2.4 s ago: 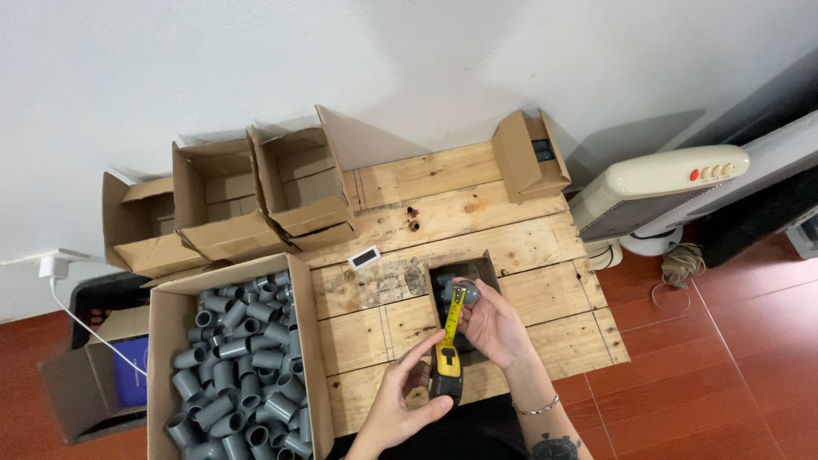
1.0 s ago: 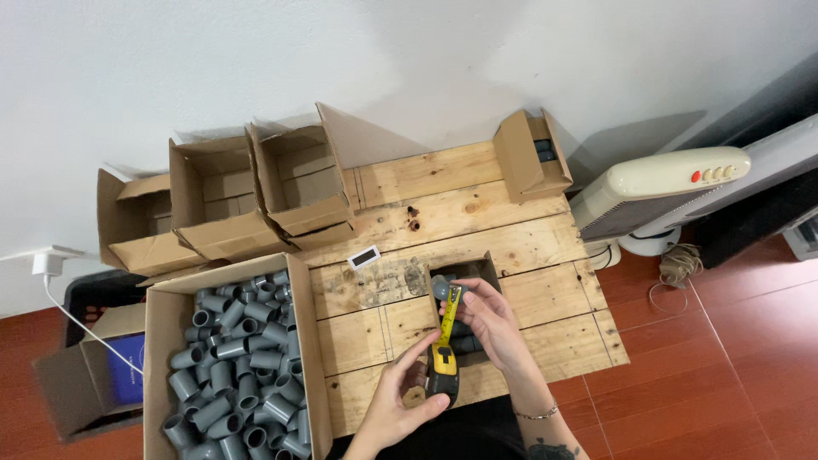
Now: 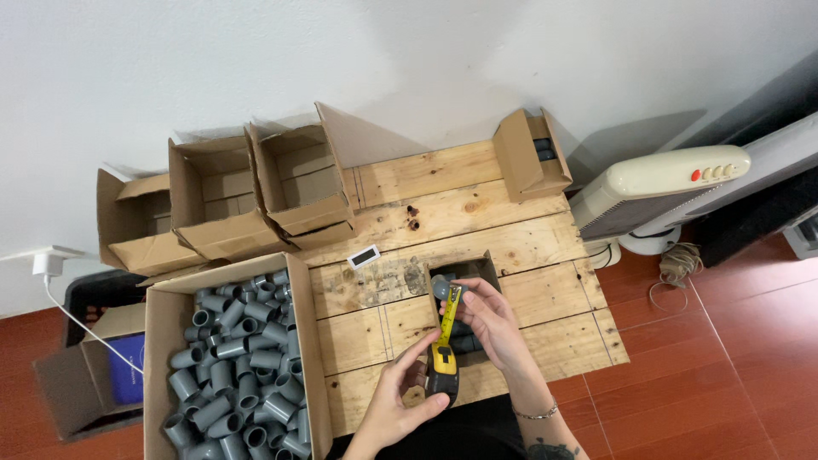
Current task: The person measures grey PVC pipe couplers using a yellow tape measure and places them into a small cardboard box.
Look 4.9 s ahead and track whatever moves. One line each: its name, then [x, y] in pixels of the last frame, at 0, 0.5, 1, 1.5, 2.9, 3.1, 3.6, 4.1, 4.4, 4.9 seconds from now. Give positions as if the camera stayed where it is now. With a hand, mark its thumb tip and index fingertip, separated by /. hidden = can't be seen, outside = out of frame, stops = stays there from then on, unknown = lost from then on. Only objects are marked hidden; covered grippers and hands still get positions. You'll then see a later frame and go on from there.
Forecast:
yellow and black tape measure: [442, 372] [440, 372] [389, 337] stops
grey PVC coupler: [444, 287] [443, 282] [477, 288] [461, 277] hidden hidden hidden hidden hidden hidden
small cardboard box full of couplers: [465, 304] [465, 304] [465, 304] [465, 304] [468, 311] [468, 309] [464, 307] [490, 269] [551, 137] [541, 138]
left hand: [451, 395]/[442, 332] [447, 397]/[437, 332] [407, 350]/[382, 311] [453, 351]/[442, 310] [453, 340]/[439, 309] [470, 348]/[464, 310] [431, 360]/[443, 335] [403, 360]/[410, 335] [405, 366]/[410, 335] [413, 354]/[414, 327]
right hand: [465, 296]/[455, 287] [464, 295]/[455, 281] [499, 277]/[482, 279] [461, 288]/[460, 267] [476, 293]/[472, 283] [476, 296]/[469, 287] [438, 303]/[473, 266] [466, 279]/[507, 224] [527, 147]/[569, 96] [512, 139]/[552, 96]

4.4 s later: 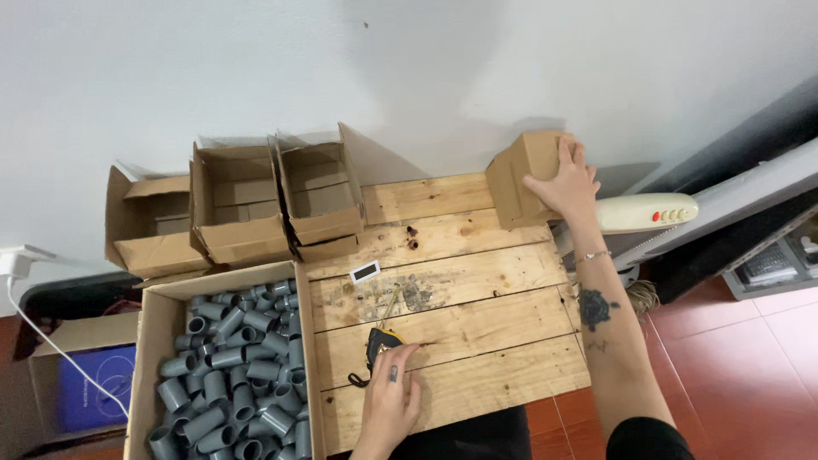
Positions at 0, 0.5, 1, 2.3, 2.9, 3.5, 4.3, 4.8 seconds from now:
small open cardboard box: [320, 189] [320, 189] [320, 189] [409, 213] [480, 320] [470, 324] [479, 318] [479, 318]
left hand: [411, 377]/[417, 346] [417, 367]/[418, 341] [409, 370]/[407, 343] [389, 372]/[397, 354] [475, 367]/[477, 352] [471, 389]/[454, 360] [231, 406]/[231, 382] [230, 408]/[217, 382]
right hand: [526, 178]/[561, 138] [508, 173]/[542, 138] [508, 163]/[551, 127] [458, 215]/[475, 224] [512, 321]/[512, 318] [467, 303]/[454, 274] [474, 318]/[464, 311] [459, 331]/[449, 322]

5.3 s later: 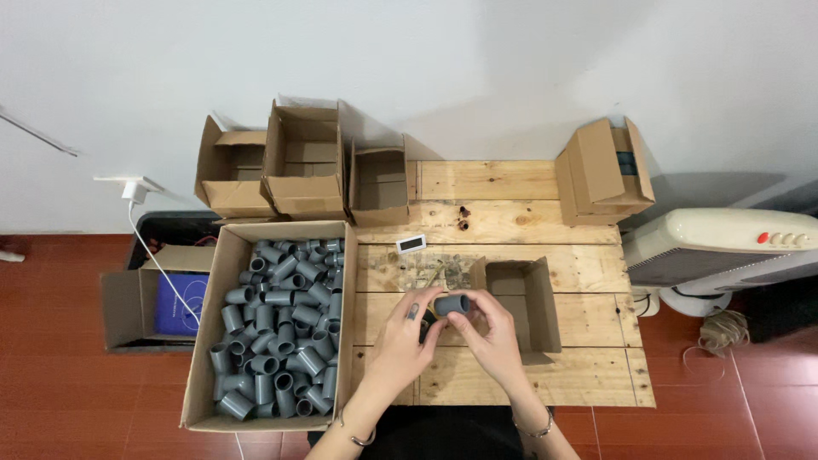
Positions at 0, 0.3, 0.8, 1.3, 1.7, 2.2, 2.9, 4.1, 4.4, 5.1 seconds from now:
yellow and black tape measure: [427, 322] [421, 318] [441, 351] [444, 368] [444, 355] [448, 347] stops
grey PVC coupler: [451, 304] [476, 293] [487, 289] [480, 296] [478, 284] [481, 278] stops
left hand: [441, 320]/[441, 288] [440, 338]/[432, 306] [445, 368]/[444, 321] [447, 385]/[450, 334] [449, 372]/[450, 323] [453, 361]/[454, 314] stops
right hand: [451, 313]/[450, 298] [471, 303]/[475, 284] [480, 295]/[483, 277] [480, 307]/[477, 284] [481, 295]/[477, 273] [484, 288]/[483, 267] stops

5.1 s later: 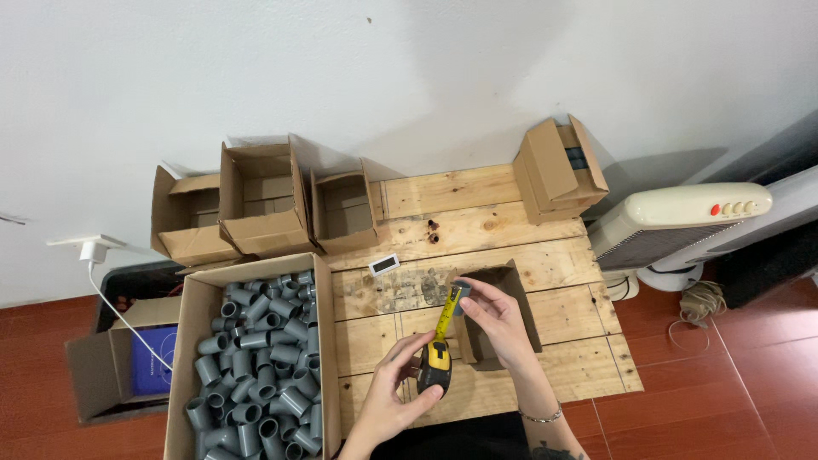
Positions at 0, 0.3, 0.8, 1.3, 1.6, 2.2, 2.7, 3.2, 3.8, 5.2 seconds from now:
right hand: [462, 303]/[458, 282] [463, 302]/[458, 282] [463, 301]/[458, 281] [479, 291]/[462, 278] [477, 292]/[459, 280] [476, 291]/[457, 281] [477, 291]/[457, 281] [477, 291]/[457, 280] [478, 292]/[465, 276] [461, 305]/[467, 282]

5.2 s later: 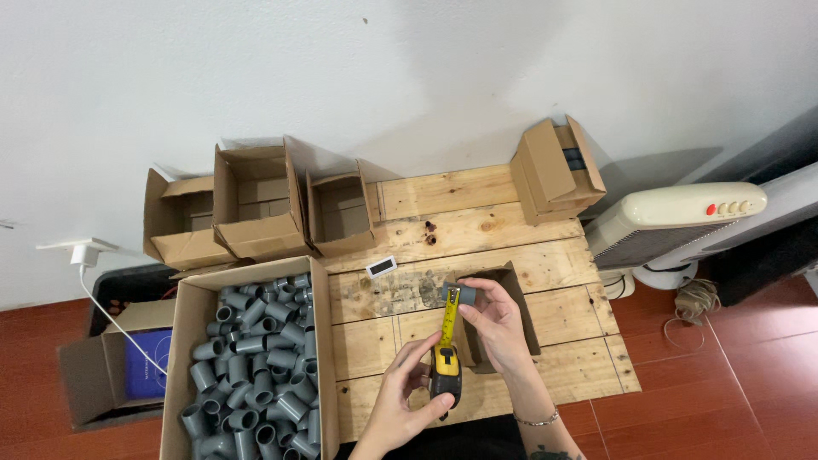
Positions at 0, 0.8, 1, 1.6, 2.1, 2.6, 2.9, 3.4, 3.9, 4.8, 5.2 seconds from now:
yellow and black tape measure: [445, 374] [444, 374] [444, 374] [430, 358] [408, 345] stops
grey PVC coupler: [459, 294] [458, 294] [458, 294] [467, 287] [479, 297] [481, 349] [477, 354] stops
grey PVC coupler: hidden hidden hidden hidden hidden hidden hidden hidden hidden [448, 309] [463, 297]
left hand: [454, 395]/[442, 336] [453, 393]/[441, 336] [453, 393]/[441, 335] [444, 373]/[422, 320] [428, 354]/[402, 318] [481, 375]/[476, 332] [479, 376]/[475, 330] [330, 355]/[331, 339] [312, 351]/[301, 328] [428, 347]/[410, 318] [424, 355]/[401, 319]
right hand: [460, 308]/[466, 285] [459, 308]/[465, 285] [460, 307]/[465, 285] [472, 299]/[471, 274] [488, 306]/[484, 283] [488, 348]/[476, 338] [482, 342]/[488, 354] [488, 308]/[476, 287] [479, 312]/[468, 293] [444, 321]/[440, 299] [457, 306]/[458, 286]

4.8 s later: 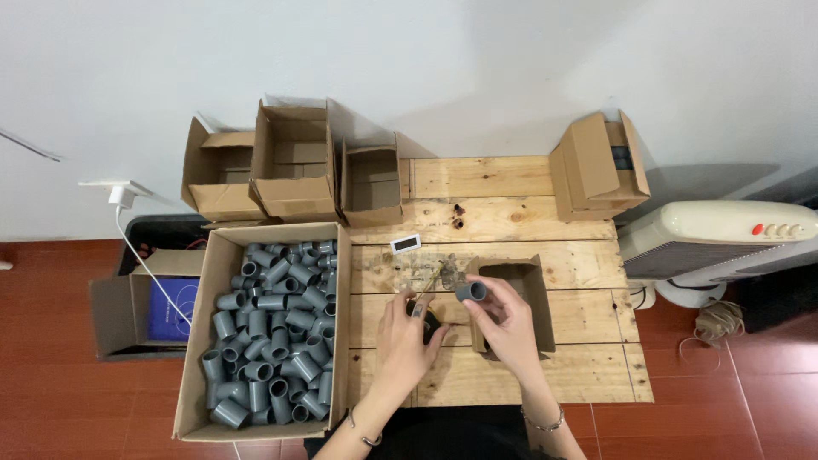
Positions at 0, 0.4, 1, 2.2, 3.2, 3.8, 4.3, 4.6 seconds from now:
yellow and black tape measure: [426, 322] [420, 322] [446, 346] stops
grey PVC coupler: [472, 291] [489, 282] stops
left hand: [446, 326]/[431, 295] [439, 334]/[421, 296] [449, 362]/[453, 307] [458, 366]/[462, 316] stops
right hand: [467, 302]/[465, 280] [482, 290]/[485, 270] [483, 286]/[488, 265] stops

